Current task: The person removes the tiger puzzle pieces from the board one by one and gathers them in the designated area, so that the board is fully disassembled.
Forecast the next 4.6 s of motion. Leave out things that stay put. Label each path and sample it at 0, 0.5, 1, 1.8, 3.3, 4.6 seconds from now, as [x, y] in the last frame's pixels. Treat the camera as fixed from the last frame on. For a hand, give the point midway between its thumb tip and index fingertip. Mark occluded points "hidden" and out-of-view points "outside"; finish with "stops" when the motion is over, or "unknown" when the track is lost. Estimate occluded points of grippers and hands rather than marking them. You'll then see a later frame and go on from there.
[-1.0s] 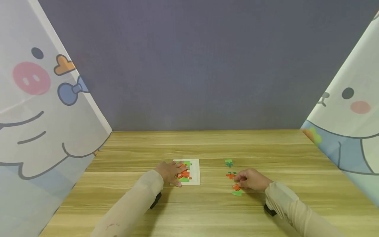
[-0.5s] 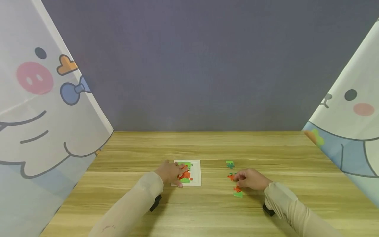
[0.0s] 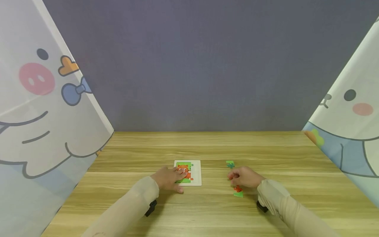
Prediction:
right hand: [230, 185] [215, 178] [204, 170] [192, 168] [192, 169] [189, 169]

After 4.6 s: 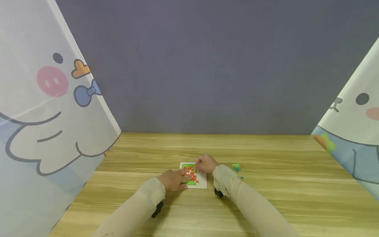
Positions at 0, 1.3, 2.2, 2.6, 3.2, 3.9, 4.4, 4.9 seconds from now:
mostly green edge puzzle piece: [192, 167] [212, 165] [233, 165] [236, 166] [236, 166] [245, 167] [249, 168] [248, 168]
right hand: [195, 171] [218, 169] [239, 168] [243, 168] [243, 169] [252, 171] [256, 171] [256, 172]

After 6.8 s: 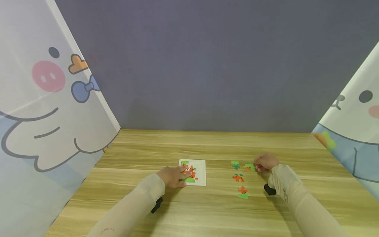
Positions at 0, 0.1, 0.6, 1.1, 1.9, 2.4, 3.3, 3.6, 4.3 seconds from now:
left hand: [188, 184] [188, 184] [188, 184] [187, 184] [185, 174] stops
right hand: [257, 166] [256, 165] [257, 162] [250, 159] [228, 157] [214, 166] [193, 174] [193, 174] [190, 175]

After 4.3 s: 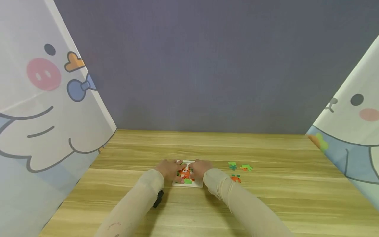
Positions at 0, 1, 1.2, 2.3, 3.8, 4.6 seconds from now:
orange tiger center puzzle piece: [187, 173] [188, 171] [188, 170] [218, 167] [239, 174] [249, 175]
right hand: [188, 176] [188, 170] [187, 170] [217, 164] [240, 170] [250, 170]

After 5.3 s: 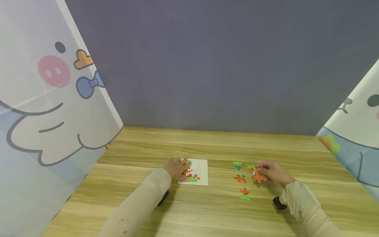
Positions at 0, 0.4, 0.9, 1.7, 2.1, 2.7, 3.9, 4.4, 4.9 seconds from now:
right hand: [259, 172] [261, 174] [259, 176] [260, 177] [259, 176] [256, 174] [224, 171] [207, 173] [197, 180]

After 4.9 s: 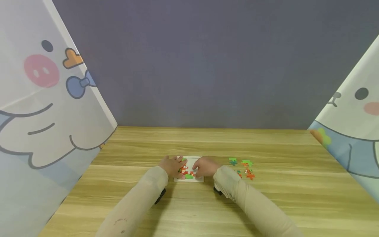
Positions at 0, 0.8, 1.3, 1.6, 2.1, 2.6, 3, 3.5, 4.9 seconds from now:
orange and green edge puzzle piece: [189, 175] [188, 176] [188, 174] [188, 175] [190, 174] [194, 173] [204, 171] [222, 170] [257, 186]
right hand: [193, 177] [192, 179] [193, 178] [192, 177] [192, 175] [196, 173] [207, 173] [227, 172] [265, 189]

